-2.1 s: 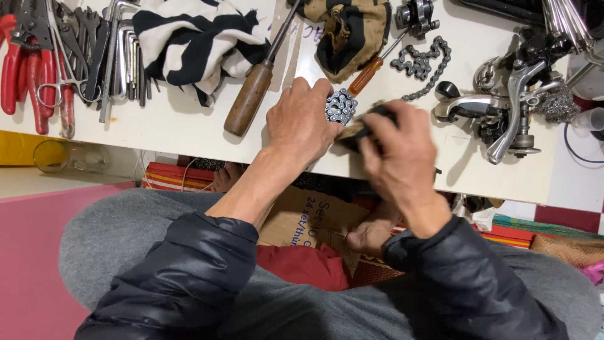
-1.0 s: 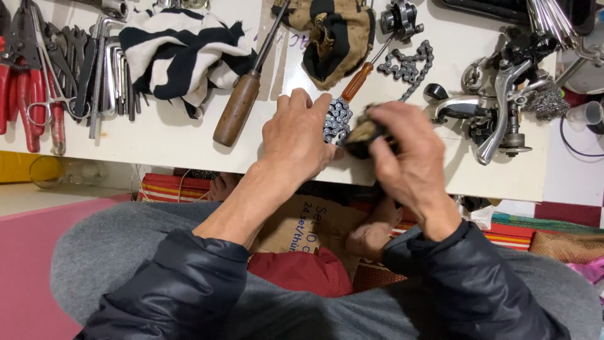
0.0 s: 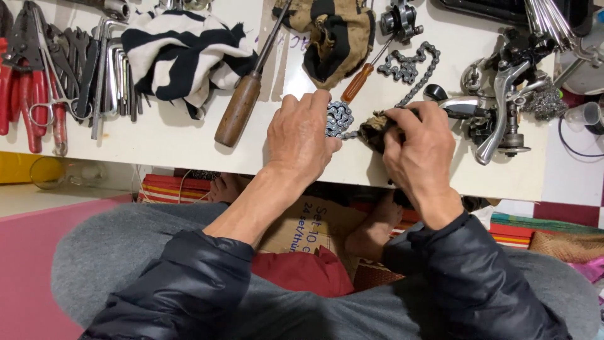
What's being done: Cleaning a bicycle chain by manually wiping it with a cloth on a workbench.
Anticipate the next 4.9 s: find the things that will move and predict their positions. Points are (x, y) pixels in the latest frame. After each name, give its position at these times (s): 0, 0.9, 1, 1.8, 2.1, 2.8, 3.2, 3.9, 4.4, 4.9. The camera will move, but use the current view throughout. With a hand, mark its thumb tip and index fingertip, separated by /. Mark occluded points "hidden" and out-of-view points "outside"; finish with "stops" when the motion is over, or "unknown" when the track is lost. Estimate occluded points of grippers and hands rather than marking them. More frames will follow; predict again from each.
tan and black striped rag: (377, 130) (375, 128) (372, 130) (354, 135) (369, 127) (379, 126) (359, 129) (348, 129) (372, 125) (368, 125)
right hand: (390, 128)/(383, 118) (388, 127)/(378, 119) (382, 132)/(373, 123) (363, 137)/(353, 124) (379, 128)/(371, 114) (387, 125)/(380, 115) (369, 125)/(364, 121) (354, 134)/(345, 132) (365, 133)/(365, 121) (378, 135)/(362, 124)

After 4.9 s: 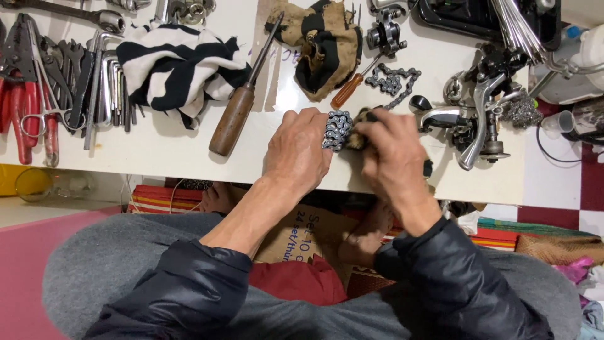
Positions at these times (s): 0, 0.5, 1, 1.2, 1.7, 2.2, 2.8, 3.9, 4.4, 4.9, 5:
tan and black striped rag: (362, 134) (354, 139) (346, 145) (369, 129) (364, 138) (382, 140) (398, 132) (397, 144) (469, 176) stops
left hand: (320, 152)/(324, 121) (320, 153)/(323, 121) (319, 151)/(322, 121) (319, 150)/(322, 122) (335, 138)/(337, 142) (319, 143)/(325, 114) (353, 145)/(321, 111) (340, 155)/(338, 135) (325, 141)/(327, 124) (329, 142)/(336, 138) (330, 144)/(338, 139)
right hand: (371, 143)/(356, 132) (363, 147)/(348, 134) (352, 158)/(345, 127) (374, 144)/(369, 114) (367, 152)/(357, 124) (381, 152)/(371, 130) (383, 137)/(383, 112) (390, 150)/(385, 126) (369, 144)/(364, 136) (391, 133)/(383, 132) (398, 132)/(390, 128)

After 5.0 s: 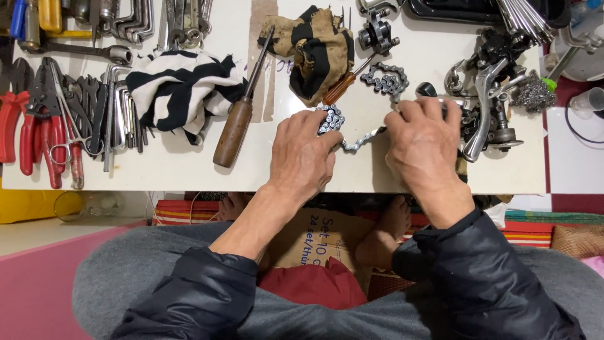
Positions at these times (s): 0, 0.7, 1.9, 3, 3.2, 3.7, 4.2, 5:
tan and black striped rag: (461, 167) (461, 167) (461, 167) (344, 138) (362, 135) (382, 143) (391, 141) (438, 159)
left hand: (330, 146)/(337, 141) (347, 137)/(333, 117) (329, 159)/(314, 114) (313, 159)/(314, 116) (323, 160)/(315, 115) (334, 160)/(314, 113) (345, 158)/(318, 107) (327, 156)/(311, 112)
right hand: (398, 128)/(389, 125) (387, 139)/(383, 142) (372, 144)/(372, 119) (347, 148)/(336, 144) (380, 128)/(370, 124) (397, 150)/(390, 138) (403, 153)/(397, 141) (382, 136)/(372, 135)

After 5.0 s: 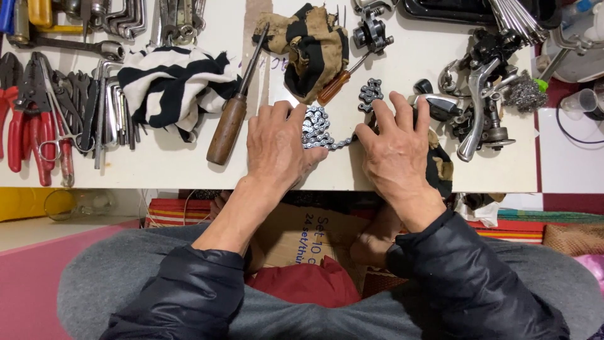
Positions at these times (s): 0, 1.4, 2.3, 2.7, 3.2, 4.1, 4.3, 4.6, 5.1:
silver bicycle chain: (317, 128) (320, 131) (318, 134) (314, 118) (310, 114) (333, 126) stops
tan and black striped rag: (435, 162) (435, 162) (385, 132) (322, 137) (307, 140) (349, 157) (370, 137) (391, 136) (423, 157)
left hand: (320, 155)/(304, 110) (324, 156)/(298, 108) (323, 166)/(303, 120) (313, 167)/(305, 137) (298, 158)/(301, 114) (319, 136)/(313, 107) (311, 141)/(310, 111) (321, 143)/(316, 107) (325, 134)/(311, 103)
right hand: (375, 134)/(364, 133) (345, 170)/(347, 158) (399, 151)/(390, 129) (335, 156)/(311, 139) (324, 155)/(314, 131) (365, 172)/(354, 144) (381, 149)/(376, 125) (408, 150)/(401, 124) (354, 148)/(361, 132)

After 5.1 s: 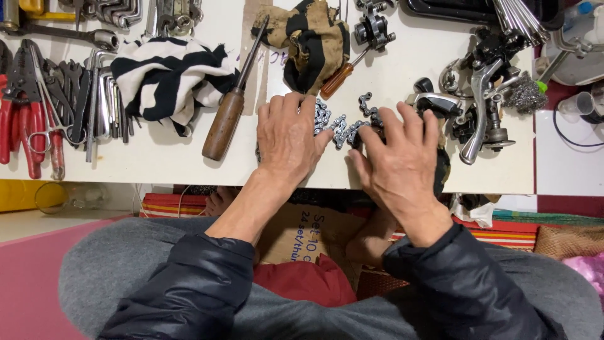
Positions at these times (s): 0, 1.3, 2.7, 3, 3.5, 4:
silver bicycle chain: (336, 127) (307, 120) (300, 125) (303, 126) stops
left hand: (327, 132)/(313, 100) (282, 154)/(276, 111) (326, 166)/(308, 167) (313, 158)/(302, 163) (294, 165)/(297, 164) (266, 150)/(263, 133)
right hand: (356, 147)/(364, 131) (357, 146)/(346, 146) (342, 140)/(334, 140) (340, 141)/(335, 140) (338, 136)/(337, 134) (325, 153)/(335, 132)

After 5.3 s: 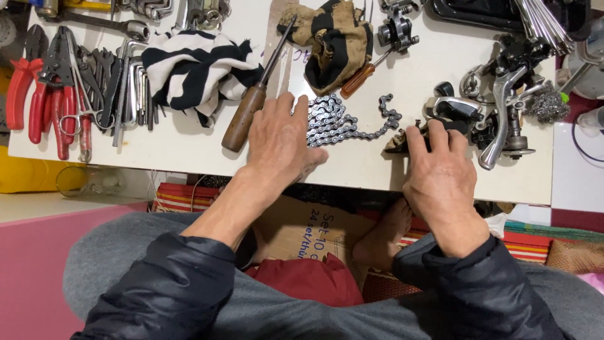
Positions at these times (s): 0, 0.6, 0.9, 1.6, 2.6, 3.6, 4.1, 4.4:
silver bicycle chain: (332, 123) (318, 115) (317, 115) (323, 121) (325, 114) (324, 116) (325, 122) (326, 116)
tan and black striped rag: (423, 138) (339, 130) (337, 126) (346, 126) (324, 137) (328, 134) (346, 127) (330, 137)
left hand: (321, 157)/(302, 101) (307, 153)/(300, 108) (312, 151)/(301, 112) (313, 152)/(303, 118) stops
right hand: (419, 170)/(412, 131) (350, 143)/(355, 102) (334, 143)/(333, 124) (351, 129)/(347, 124) (342, 150)/(329, 128) (342, 142)/(329, 130) (358, 131)/(351, 121) (351, 142)/(342, 121)

